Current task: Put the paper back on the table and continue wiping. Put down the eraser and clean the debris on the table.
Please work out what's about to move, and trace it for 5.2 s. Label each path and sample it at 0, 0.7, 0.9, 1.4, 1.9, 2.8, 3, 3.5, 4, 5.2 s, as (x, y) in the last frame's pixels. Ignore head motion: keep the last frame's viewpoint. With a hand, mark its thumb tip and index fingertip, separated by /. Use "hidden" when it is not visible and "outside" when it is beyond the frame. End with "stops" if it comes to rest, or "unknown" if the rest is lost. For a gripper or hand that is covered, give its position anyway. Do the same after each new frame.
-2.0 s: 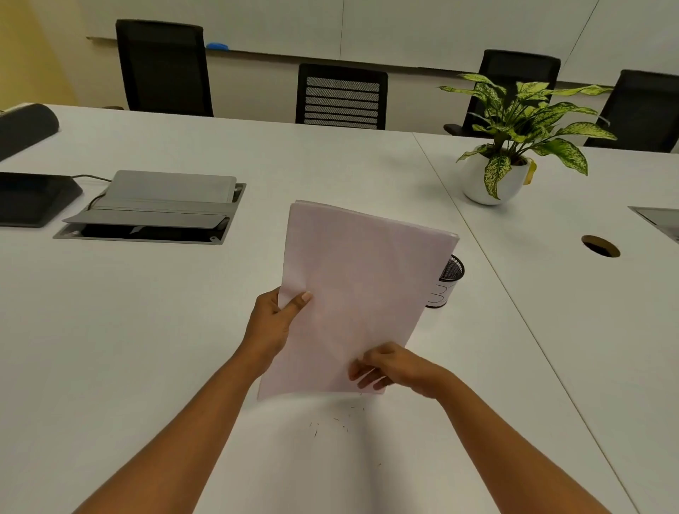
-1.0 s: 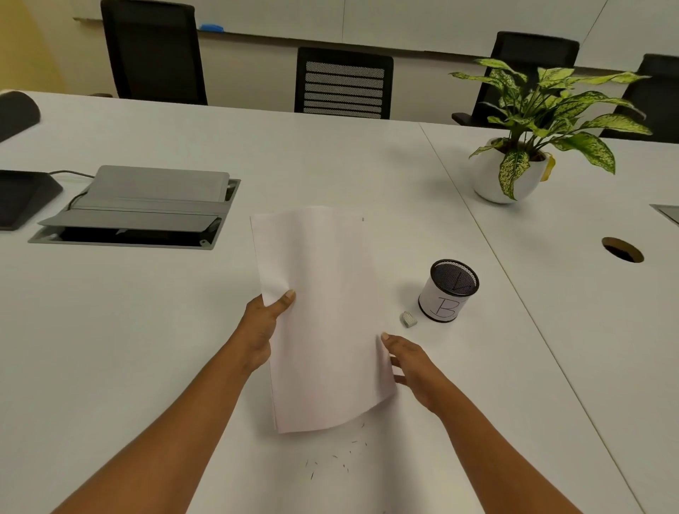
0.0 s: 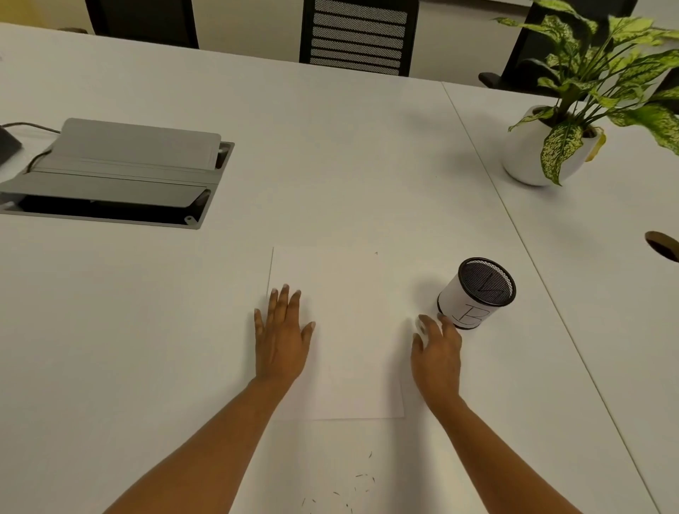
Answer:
small white eraser: (420, 325) (338, 288) (341, 287) (349, 287) (357, 286) (363, 269) (313, 269) (409, 290) (321, 269) (390, 324)
left hand: (309, 318)/(294, 290) (306, 319)/(293, 314) (304, 320)/(292, 312) (304, 321)/(292, 311) (304, 319)/(292, 311) (305, 320)/(295, 312) (304, 325)/(293, 316) (302, 319)/(290, 311) (302, 321)/(291, 314) (320, 325)/(309, 305)
right hand: (419, 338)/(421, 319) (334, 291)/(333, 278) (326, 280)/(325, 285) (341, 271)/(344, 280) (356, 284)/(363, 292) (362, 269)/(363, 264) (311, 271)/(305, 270) (406, 290)/(400, 286) (327, 270)/(314, 266) (388, 323)/(394, 319)

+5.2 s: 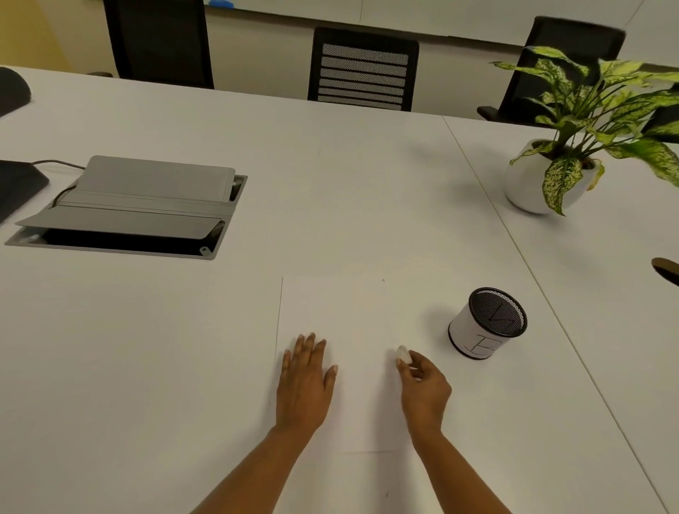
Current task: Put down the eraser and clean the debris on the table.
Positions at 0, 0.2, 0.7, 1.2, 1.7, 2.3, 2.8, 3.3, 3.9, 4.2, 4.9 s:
small white eraser: (403, 355) (441, 369) hidden hidden hidden (458, 373) stops
left hand: (333, 356)/(322, 336) (322, 363)/(311, 361) (315, 368)/(301, 360) (313, 368)/(299, 354) (314, 367)/(298, 355) (314, 367)/(298, 356) (314, 366)/(297, 357) (314, 365)/(298, 356) (317, 364)/(297, 355) (318, 365)/(300, 355) (319, 370)/(302, 342)
right hand: (401, 355)/(406, 350) (440, 372)/(445, 367) (437, 355)/(432, 342) (396, 349)/(407, 319) (444, 373)/(444, 362) (395, 342)/(405, 321) (432, 342)/(415, 359) (435, 368)/(412, 371) (438, 395)/(420, 406) (432, 359)/(417, 363) (430, 406)/(428, 381)

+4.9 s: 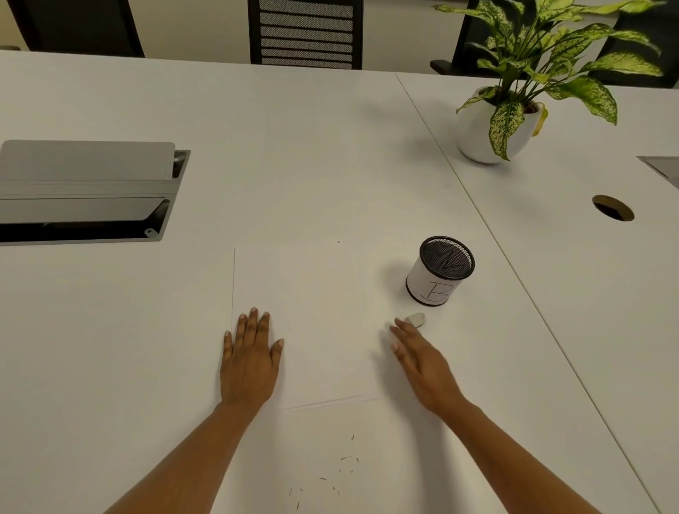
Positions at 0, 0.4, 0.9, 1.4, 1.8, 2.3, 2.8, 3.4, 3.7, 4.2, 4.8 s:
dark eraser debris: (331, 473) (331, 473) (331, 473) (331, 473) (331, 473) outside (328, 478) (323, 482) (371, 506) (374, 505) hidden
left hand: (280, 336)/(262, 311) (278, 335)/(262, 307) (277, 336)/(261, 308) (306, 397)/(289, 361) (303, 399)/(290, 350) (258, 420)/(249, 390) (249, 449)/(232, 412) (267, 475)/(244, 431) (330, 501)/(300, 464) outside/(335, 443) outside/(415, 492)
right hand: (387, 353)/(387, 331) (391, 431)/(381, 395) (374, 492)/(366, 439) outside/(345, 461) (358, 470)/(340, 421) outside/(299, 469) outside/(354, 478) outside/(358, 486) outside/(410, 453) (449, 498)/(443, 455) (463, 506)/(448, 460)

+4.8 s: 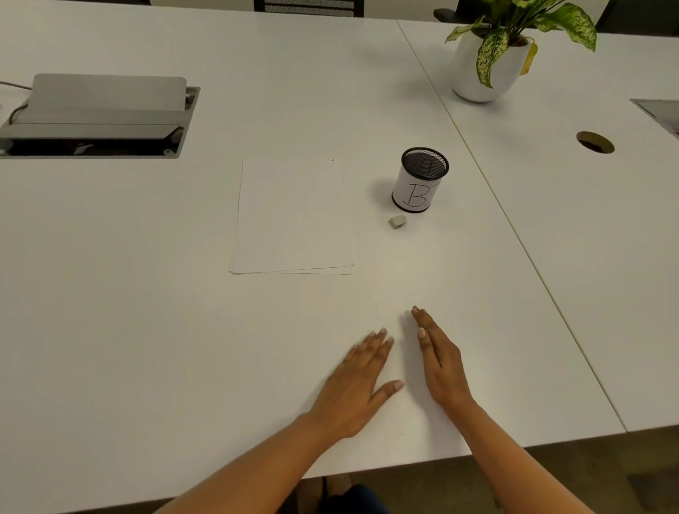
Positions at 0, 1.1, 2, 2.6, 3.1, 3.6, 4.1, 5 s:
dark eraser debris: hidden (387, 353) (384, 367) (382, 377) (385, 389) stops
left hand: (397, 373)/(384, 324) (400, 371)/(377, 318) (433, 402)/(403, 340) (303, 347)/(292, 318) (335, 386)/(308, 341) (372, 404)/(358, 366) (315, 359)/(298, 328) (306, 364)/(291, 331)
right hand: (420, 332)/(413, 308) (431, 329)/(423, 308) (431, 328)/(421, 309) (398, 376)/(381, 343) (400, 373)/(384, 348) (423, 350)/(411, 328) (405, 365)/(385, 350) (392, 366)/(380, 360)

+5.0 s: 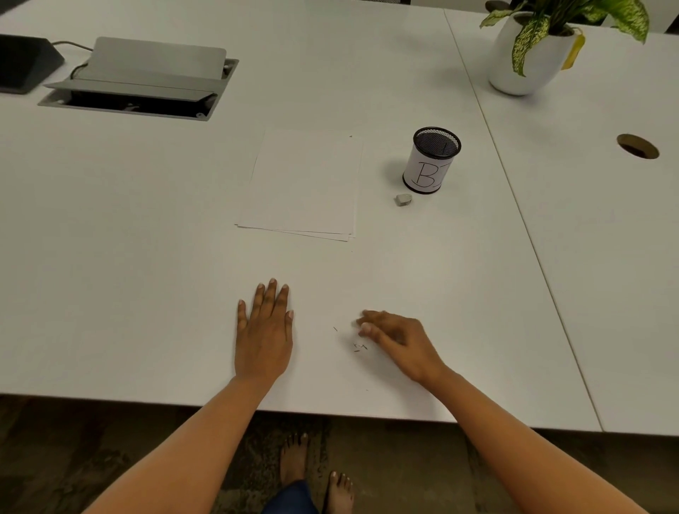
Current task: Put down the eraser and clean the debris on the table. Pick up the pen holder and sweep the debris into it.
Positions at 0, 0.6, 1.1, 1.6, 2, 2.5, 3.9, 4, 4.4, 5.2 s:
black mesh pen holder with white label: (431, 160) (431, 160) (431, 160) (431, 160) (431, 160) (432, 159) (405, 294) (395, 303) (359, 340) (337, 487)
left hand: (287, 311)/(281, 284) (287, 311)/(280, 284) (288, 311)/(281, 286) (303, 273)/(283, 255) (303, 263)/(283, 260) (303, 263)/(282, 259) (368, 308)/(353, 270) (384, 326)/(366, 278) (378, 380)/(347, 312) outside/(339, 437)
right hand: (367, 325)/(358, 320) (327, 346)/(326, 313) (334, 357)/(327, 326) (382, 278)/(384, 264) (401, 203)/(449, 189) (405, 172)/(450, 164) (382, 323)/(416, 280) (373, 337)/(403, 287) (379, 372)/(378, 317) (378, 302)/(359, 306)

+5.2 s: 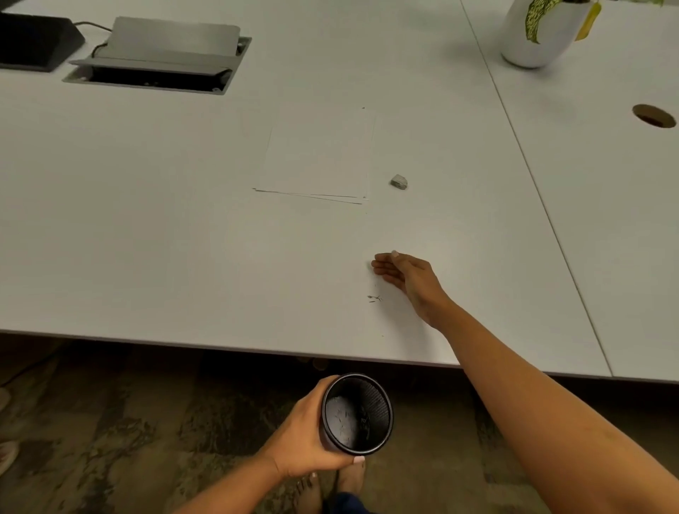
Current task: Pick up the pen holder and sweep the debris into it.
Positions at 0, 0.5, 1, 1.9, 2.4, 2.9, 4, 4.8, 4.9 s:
black mesh pen holder with white label: (355, 415) (353, 382) (360, 378) (361, 378) (359, 380) (357, 385) (349, 377) stops
dark eraser debris: (373, 299) (373, 299) (369, 344) (366, 346) hidden hidden hidden hidden hidden
left hand: (370, 456)/(356, 375) (365, 409)/(340, 350) (374, 404)/(347, 351) (375, 403)/(349, 349) (372, 405)/(347, 349) (374, 407)/(351, 352) (363, 402)/(338, 348) (366, 401)/(345, 353) (366, 398)/(345, 352)
right hand: (392, 254)/(374, 260) (396, 260)/(378, 270) (388, 306)/(367, 318) (378, 283)/(356, 291) (413, 302)/(389, 307) (374, 332)/(350, 344) (367, 304)/(345, 315) (366, 230)/(372, 211) (357, 230)/(367, 206)

